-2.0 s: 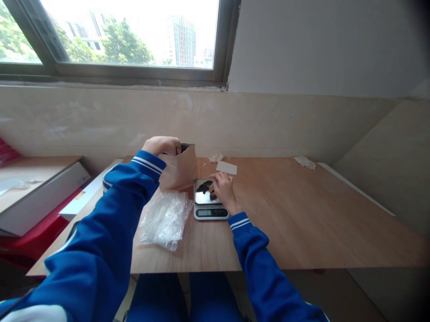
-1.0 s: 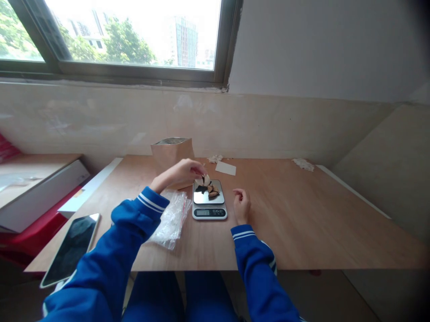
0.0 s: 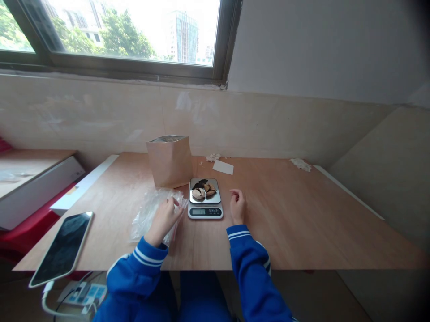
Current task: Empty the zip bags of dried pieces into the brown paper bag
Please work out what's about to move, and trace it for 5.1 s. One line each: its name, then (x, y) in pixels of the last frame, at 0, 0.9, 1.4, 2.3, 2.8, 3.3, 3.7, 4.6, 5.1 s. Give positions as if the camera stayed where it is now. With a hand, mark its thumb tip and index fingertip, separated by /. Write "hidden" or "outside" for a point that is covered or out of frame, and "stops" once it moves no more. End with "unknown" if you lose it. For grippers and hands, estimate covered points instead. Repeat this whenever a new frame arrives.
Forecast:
brown paper bag: (170, 162) (170, 162) (175, 166) hidden hidden hidden (176, 170) (172, 164) (170, 161)
large pale dried slice: (198, 194) (198, 194) (198, 194) (195, 195) (207, 193) (245, 197) (245, 198) stops
left hand: (182, 206)/(178, 206) (174, 187)/(174, 189) (174, 142)/(173, 150) unknown
right hand: (235, 196)/(231, 193) (235, 196)/(230, 193) (234, 196)/(230, 193) (193, 197)/(193, 190) (204, 194)/(205, 189) (243, 196)/(243, 195) (243, 196)/(243, 195) (243, 199)/(242, 196) (244, 201)/(243, 197)

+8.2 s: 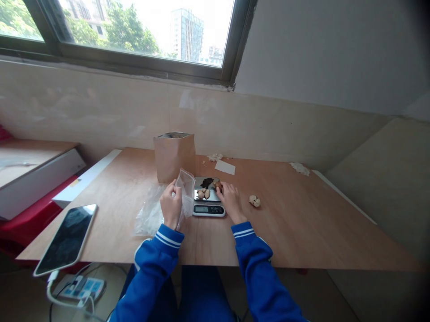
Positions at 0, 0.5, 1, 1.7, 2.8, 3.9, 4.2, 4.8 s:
clear zip bag: (185, 192) (190, 192) (191, 195) (189, 198) (191, 197) (183, 194) (181, 194) (203, 210)
small pale dried slices: (204, 193) (204, 193) (204, 196) (189, 197) hidden hidden hidden hidden
brown dried slices: (218, 186) (190, 191) (190, 197) (187, 202) hidden hidden hidden hidden
dark dried pieces: (207, 182) (207, 182) (207, 182) (207, 182) (197, 194) hidden hidden hidden
right hand: (218, 188)/(217, 185) (203, 174)/(204, 172) (203, 200)/(200, 194) (201, 192)/(188, 188) (195, 191)/(193, 188) (202, 187)/(202, 179) (185, 211)/(185, 195) (218, 198)/(210, 199)

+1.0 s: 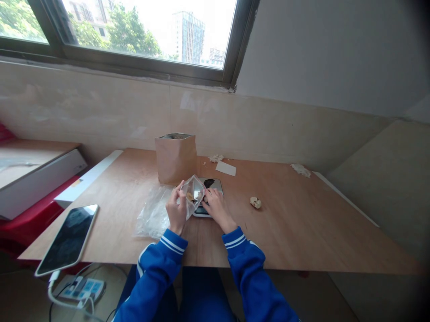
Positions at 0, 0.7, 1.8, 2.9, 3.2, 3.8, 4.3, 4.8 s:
clear zip bag: (192, 196) (190, 199) (192, 198) (184, 195) (182, 195) (204, 212) (207, 213) (208, 214)
small pale dried slices: (205, 197) (190, 198) hidden hidden hidden hidden hidden hidden
dark dried pieces: (209, 182) (209, 182) (198, 195) hidden hidden hidden hidden hidden
right hand: (204, 201)/(201, 195) (202, 193)/(190, 189) (196, 192)/(194, 189) (203, 188)/(203, 180) (186, 212)/(186, 196) (219, 199)/(211, 200) (227, 202)/(224, 201) (232, 203)/(227, 207)

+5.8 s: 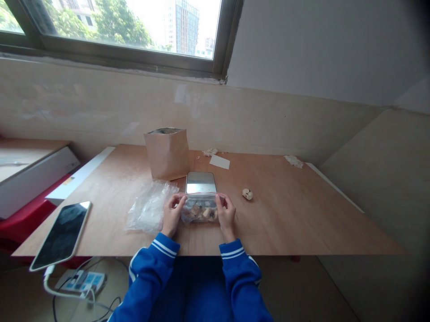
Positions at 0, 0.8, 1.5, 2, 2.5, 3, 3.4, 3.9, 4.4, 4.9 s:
left hand: (185, 198)/(186, 198) (187, 197)/(186, 196) (188, 198)/(189, 195) (189, 199)/(189, 197) (189, 201)/(189, 202) (187, 200)/(187, 199) (190, 201)/(190, 199) (186, 199)/(188, 197) (178, 196)/(184, 197) (171, 195)/(183, 198)
right hand: (217, 197)/(215, 196) (219, 197)/(216, 196) (213, 197)/(211, 196) (212, 197)/(214, 190) (194, 196)/(192, 199) (195, 197)/(197, 200) (195, 199)/(197, 202) (204, 197)/(201, 199) (211, 197)/(209, 201) (214, 196)/(211, 203)

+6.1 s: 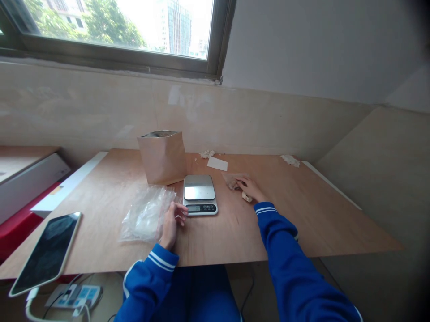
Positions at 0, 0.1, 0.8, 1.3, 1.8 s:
clear zip bag: (234, 182) (237, 181) (244, 182) stops
large pale dried slice: (247, 197) (247, 197) (204, 181) stops
left hand: (176, 202)/(187, 211) (175, 202)/(187, 211) (175, 202)/(187, 211) (174, 203)/(186, 215) (167, 147)/(166, 133)
right hand: (239, 182)/(235, 180) (243, 182)/(239, 178) (203, 180)/(197, 174) (226, 185)/(226, 174) (234, 189)/(234, 182)

